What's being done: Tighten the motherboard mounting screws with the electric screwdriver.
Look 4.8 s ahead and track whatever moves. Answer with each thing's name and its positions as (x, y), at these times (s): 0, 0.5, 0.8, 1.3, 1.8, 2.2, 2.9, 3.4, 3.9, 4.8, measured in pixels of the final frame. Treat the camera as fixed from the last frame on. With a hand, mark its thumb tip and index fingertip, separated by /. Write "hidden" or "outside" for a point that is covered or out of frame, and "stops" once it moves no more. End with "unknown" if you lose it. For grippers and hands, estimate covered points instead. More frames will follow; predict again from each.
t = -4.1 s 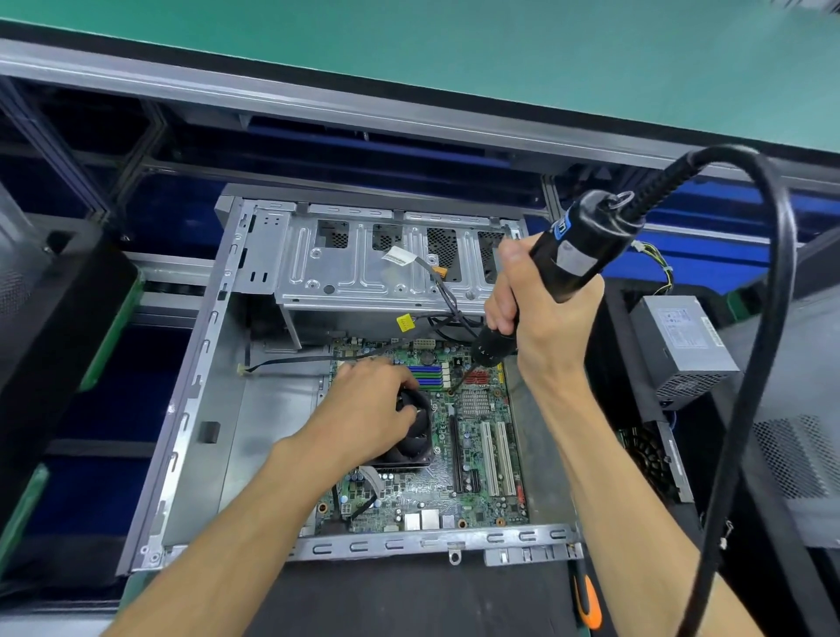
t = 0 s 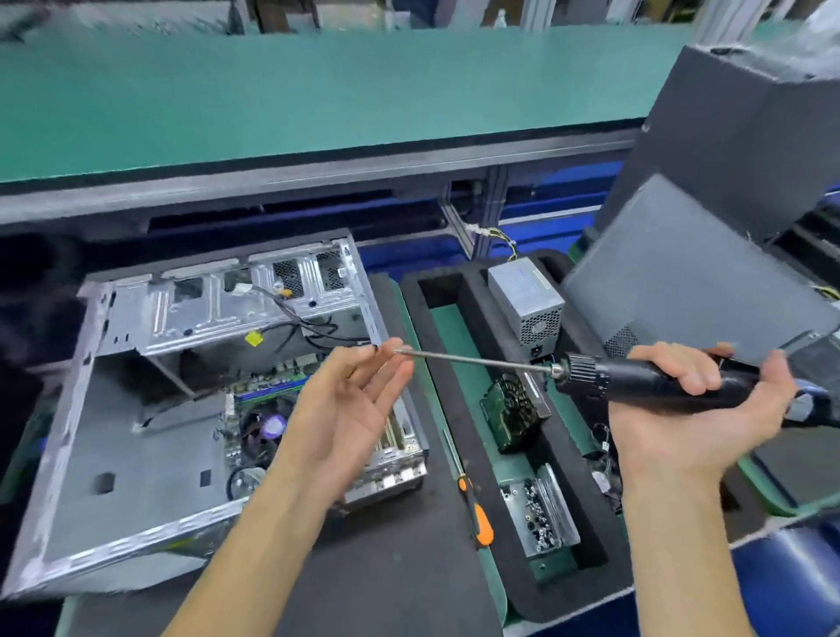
black electric screwdriver: hidden (540, 336) hidden hidden hidden hidden (344, 253) (332, 254) (326, 261) (321, 261)
small metal screw: (398, 349) (312, 343) hidden hidden hidden hidden (330, 370) stops
left hand: (377, 351)/(376, 350) (274, 340)/(266, 342) unknown

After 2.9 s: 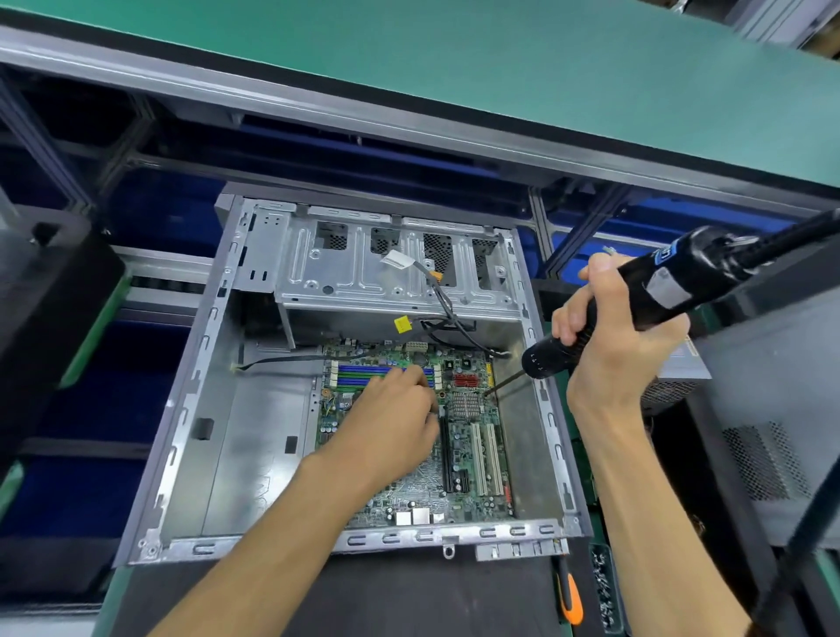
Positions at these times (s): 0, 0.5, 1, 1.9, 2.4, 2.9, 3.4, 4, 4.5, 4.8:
black electric screwdriver: (623, 299) (603, 294) (590, 298) (577, 294) (574, 294) (565, 289) (563, 287) (566, 288) stops
right hand: (591, 256)/(587, 282) (567, 251)/(566, 279) (554, 258)/(552, 279) (533, 260)/(535, 286) (531, 256)/(534, 284) (520, 255)/(525, 284) (519, 257)/(521, 286) (517, 257)/(525, 306) (514, 258)/(521, 287) (518, 262)/(524, 302)

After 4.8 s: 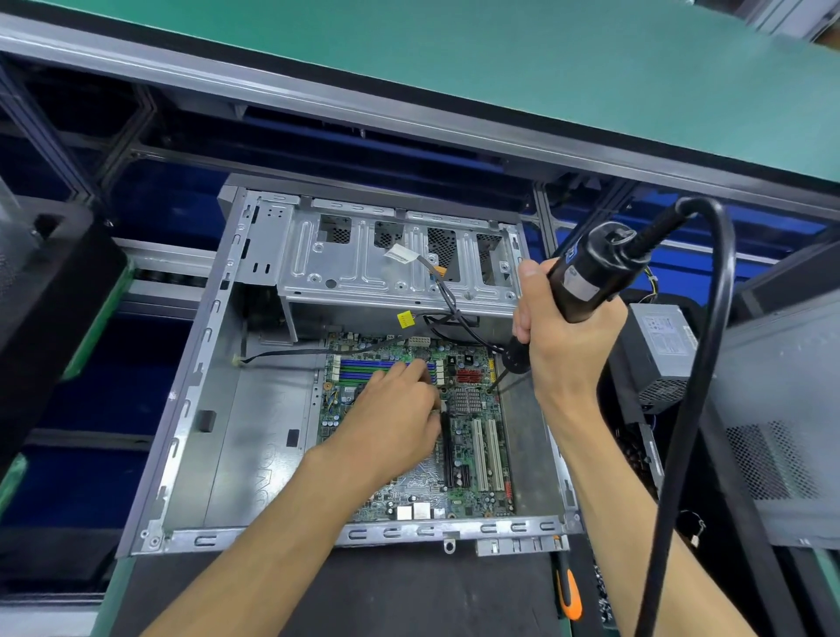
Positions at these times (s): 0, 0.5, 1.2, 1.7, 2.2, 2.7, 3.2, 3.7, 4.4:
black electric screwdriver: (571, 290) (569, 289) (767, 367) (776, 443) hidden hidden hidden hidden hidden
left hand: (439, 403)/(440, 399) (436, 407)/(437, 404) (397, 396)/(428, 403) (375, 412)/(396, 421) unknown
right hand: (524, 257)/(530, 298) (526, 259)/(525, 296) (753, 311)/(715, 300) outside/(815, 368) unknown

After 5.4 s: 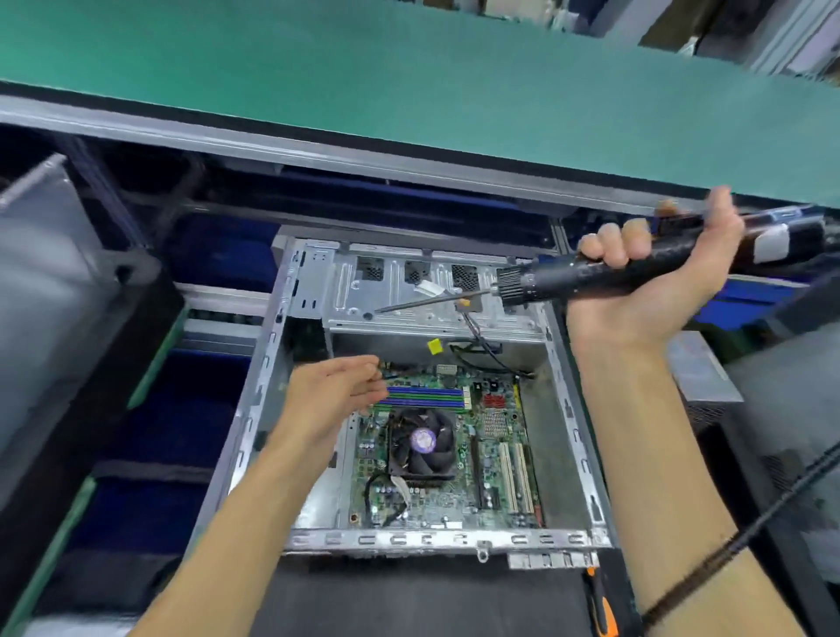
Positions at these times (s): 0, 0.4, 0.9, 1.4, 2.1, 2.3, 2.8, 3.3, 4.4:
black electric screwdriver: hidden (552, 222) (512, 197) (485, 198) (504, 194) (506, 194) (505, 192) (506, 194) (406, 195)
thin black case cable: (390, 374) (365, 370) (365, 360) (362, 360) (368, 365) (369, 365) (369, 364) (370, 365) (368, 383)

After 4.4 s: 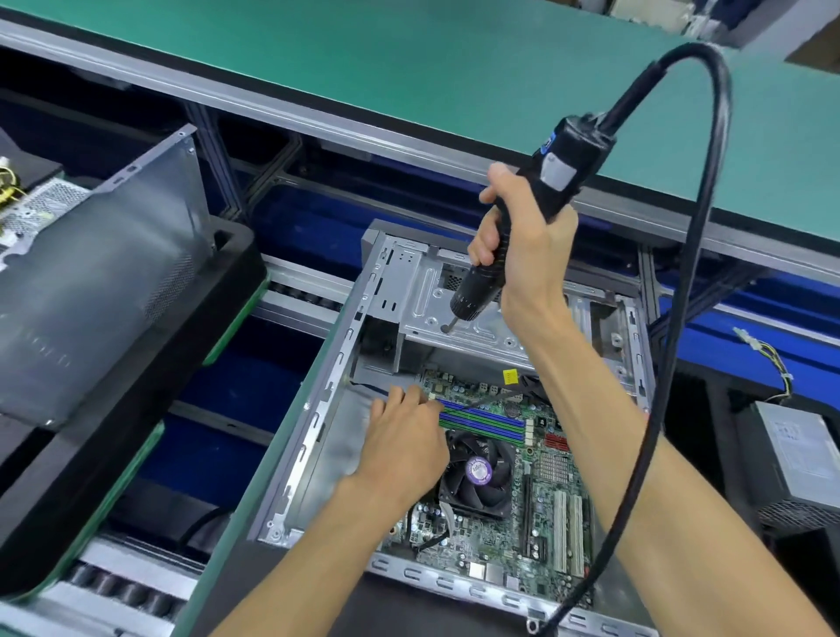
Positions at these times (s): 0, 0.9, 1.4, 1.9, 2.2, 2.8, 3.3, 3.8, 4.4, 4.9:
black electric screwdriver: (525, 217) (482, 239) (478, 241) (479, 240) (483, 242) (477, 240) (476, 238) (478, 241) (499, 238) (671, 264)
thin black case cable: (437, 402) (436, 402) (435, 401) (436, 401) (435, 402) (436, 402) (436, 402) (385, 389) (424, 397) (407, 390)
left hand: (428, 415)/(436, 397) (435, 417)/(438, 403) (436, 417)/(437, 402) (437, 418)/(439, 402) (436, 418)/(438, 401) (437, 418)/(438, 403) (437, 422)/(437, 405) (434, 431)/(409, 376) (420, 387)/(412, 372) (379, 400)/(407, 377)
right hand: (486, 174)/(483, 208) (440, 212)/(448, 254) (433, 214)/(444, 257) (433, 214)/(444, 256) (439, 217)/(447, 257) (432, 214)/(443, 256) (432, 221)/(443, 255) (433, 222)/(444, 254) (457, 206)/(463, 173) (671, 194)/(637, 182)

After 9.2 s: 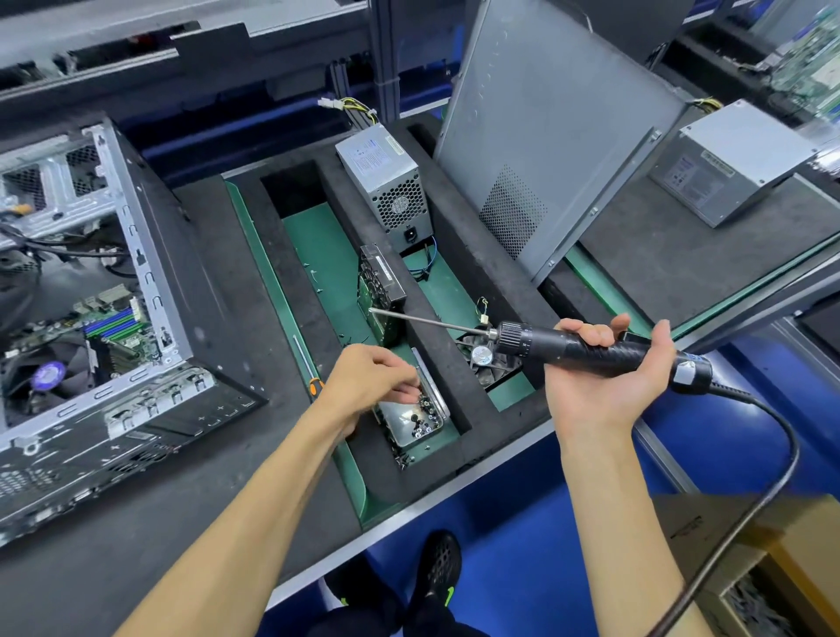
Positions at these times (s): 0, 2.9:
black electric screwdriver: (591, 353) outside
small metal screw: (417, 389) outside
left hand: (413, 381)/(415, 382) outside
right hand: (650, 317)/(617, 320) outside

